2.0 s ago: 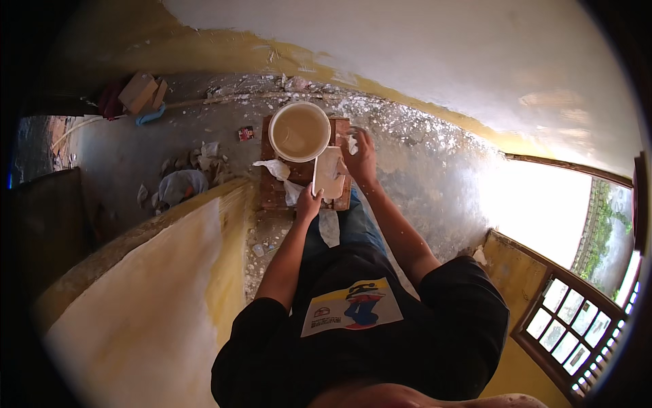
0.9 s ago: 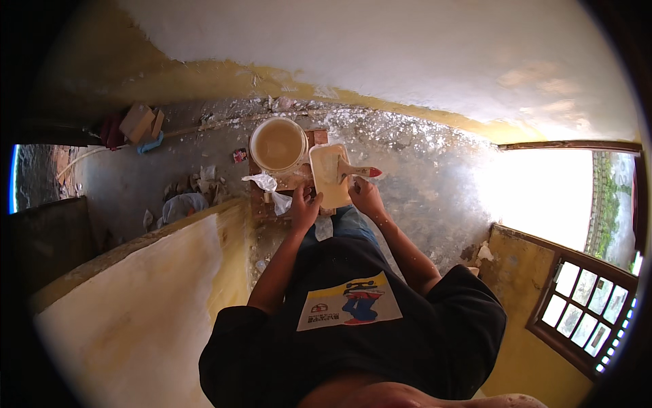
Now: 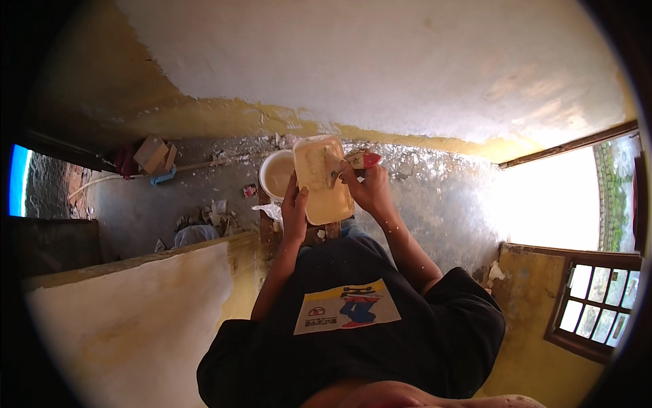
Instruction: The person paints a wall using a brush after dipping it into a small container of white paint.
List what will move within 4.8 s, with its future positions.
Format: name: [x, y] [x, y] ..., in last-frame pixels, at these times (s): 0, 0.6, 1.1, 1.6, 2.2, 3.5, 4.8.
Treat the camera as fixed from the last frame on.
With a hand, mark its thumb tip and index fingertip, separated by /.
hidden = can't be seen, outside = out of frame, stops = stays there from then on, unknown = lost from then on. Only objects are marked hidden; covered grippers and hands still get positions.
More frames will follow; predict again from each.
rectangular plastic paint tray: [323, 180] [325, 171] [328, 165] [330, 167] [323, 161] [317, 158] [328, 163]
red-handled paintbrush: [350, 162] [340, 164] [358, 157] [352, 140] [340, 163] [344, 163] [350, 144]
left hand: [304, 187]/[296, 170] [304, 177]/[302, 162] [307, 176]/[304, 159] [309, 175]/[304, 159] [304, 171]/[303, 156] [301, 169]/[295, 154] [306, 171]/[305, 156]
right hand: [343, 166]/[347, 163] [334, 167]/[340, 163] [352, 158]/[361, 155] [342, 140]/[346, 144] [331, 172]/[342, 158] [337, 163]/[342, 165] [348, 150]/[359, 143]

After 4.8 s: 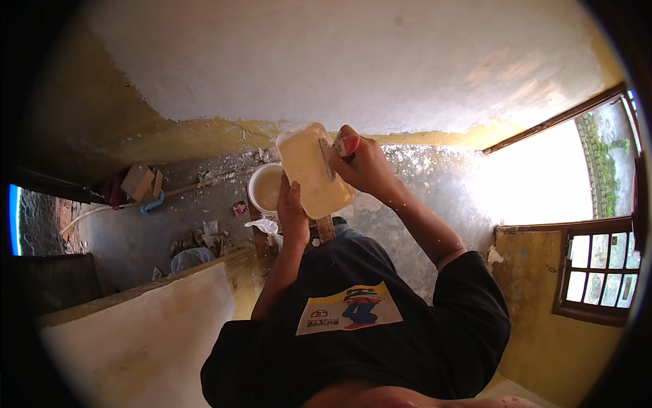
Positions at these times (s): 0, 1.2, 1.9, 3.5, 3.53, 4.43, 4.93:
rectangular plastic paint tray: [315, 171] [317, 183] [310, 175] [303, 174] [301, 173] [296, 181] [305, 184]
red-handled paintbrush: [336, 150] [326, 159] [322, 158] [319, 151] [318, 152] [314, 182] [306, 160]
left hand: [295, 182]/[291, 168] [298, 195]/[291, 179] [290, 185]/[286, 171] [282, 187]/[281, 173] [281, 187]/[280, 173] [278, 195]/[275, 179] [286, 200]/[281, 183]
right hand: [333, 156]/[344, 148] [319, 163]/[328, 155] [318, 166]/[325, 154] [311, 155]/[321, 152] [312, 155]/[322, 153] [307, 187]/[308, 177] [301, 170]/[309, 161]

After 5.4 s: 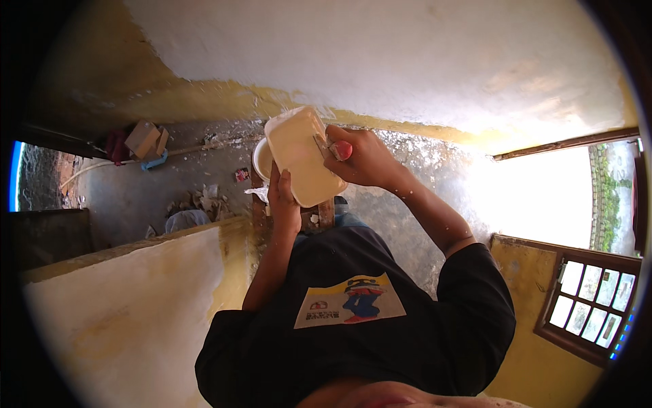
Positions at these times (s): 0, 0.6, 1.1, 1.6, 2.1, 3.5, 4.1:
rectangular plastic paint tray: [305, 156] [302, 154] [314, 158] [316, 162] [312, 161] [305, 153] [311, 156]
red-handled paintbrush: [330, 149] [330, 154] [345, 136] [332, 136] [325, 154] [333, 147] [331, 133]
right hand: [330, 158]/[337, 147] [321, 154]/[331, 154] [335, 133]/[344, 137] [323, 135]/[329, 134] [317, 157]/[318, 150] [327, 150]/[337, 141] [321, 134]/[331, 135]

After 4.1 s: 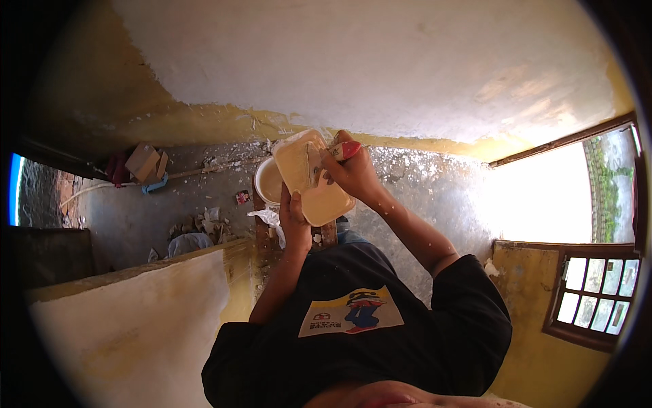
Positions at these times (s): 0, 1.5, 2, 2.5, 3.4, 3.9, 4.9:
rectangular plastic paint tray: [314, 177] [311, 180] [313, 180] [306, 177] [301, 168] [307, 167] [311, 164]
red-handled paintbrush: [332, 155] [326, 156] [320, 174] [312, 171] [337, 160] [349, 171] [327, 173]
left hand: [295, 191]/[290, 174] [292, 193]/[287, 176] [293, 192]/[285, 176] [290, 192]/[280, 174] [284, 186]/[273, 166] [292, 184]/[275, 160] [291, 181]/[279, 157]
right hand: [323, 156]/[333, 156] [318, 155]/[327, 156] [313, 178]/[320, 171] [306, 179]/[315, 169] [327, 166]/[340, 158] [342, 176]/[356, 173] [347, 194]/[333, 188]

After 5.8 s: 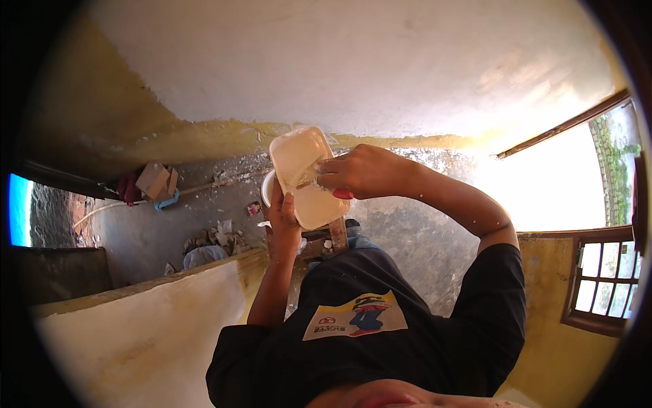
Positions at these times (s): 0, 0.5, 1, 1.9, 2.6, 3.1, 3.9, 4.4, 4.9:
red-handled paintbrush: [323, 178] [337, 176] [339, 180] [329, 173] [324, 175] [321, 162] [314, 161] [325, 178] [313, 162]
left hand: [288, 193]/[282, 173] [286, 192]/[282, 175] [291, 190]/[286, 174] [295, 195]/[288, 178] [298, 192]/[290, 175] [302, 196]/[295, 180] [302, 194]/[292, 179] stops
right hand: [340, 188]/[329, 180] [335, 186]/[338, 177] [332, 180]/[333, 181] [329, 182]/[334, 173] [318, 180]/[322, 175] [314, 168]/[322, 163] [310, 168]/[312, 162] [317, 182]/[318, 178] [308, 169]/[309, 166]

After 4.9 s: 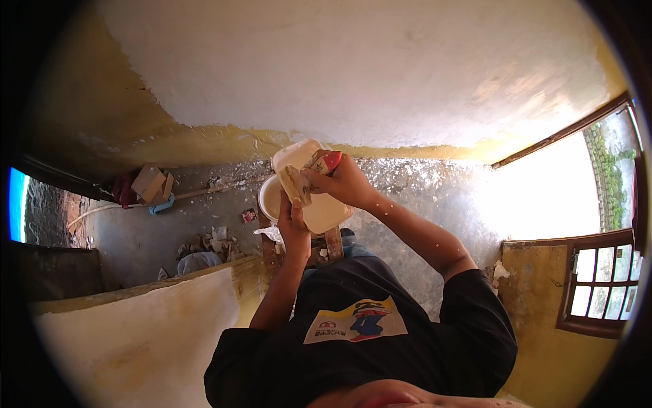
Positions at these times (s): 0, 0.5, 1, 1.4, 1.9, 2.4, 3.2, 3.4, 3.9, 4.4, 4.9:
red-handled paintbrush: [312, 169] [308, 175] [309, 181] [322, 193] [328, 181] [339, 186] [321, 167] [325, 185] [332, 187] [337, 170] [341, 148]
right hand: [307, 176]/[308, 173] [304, 181]/[312, 177] [311, 194]/[314, 185] [336, 201]/[325, 193] [329, 189]/[333, 181] [332, 187]/[338, 187] [315, 168]/[315, 163] [317, 190]/[319, 186] [327, 194]/[332, 185] [333, 173]/[343, 169] [331, 146]/[335, 151]

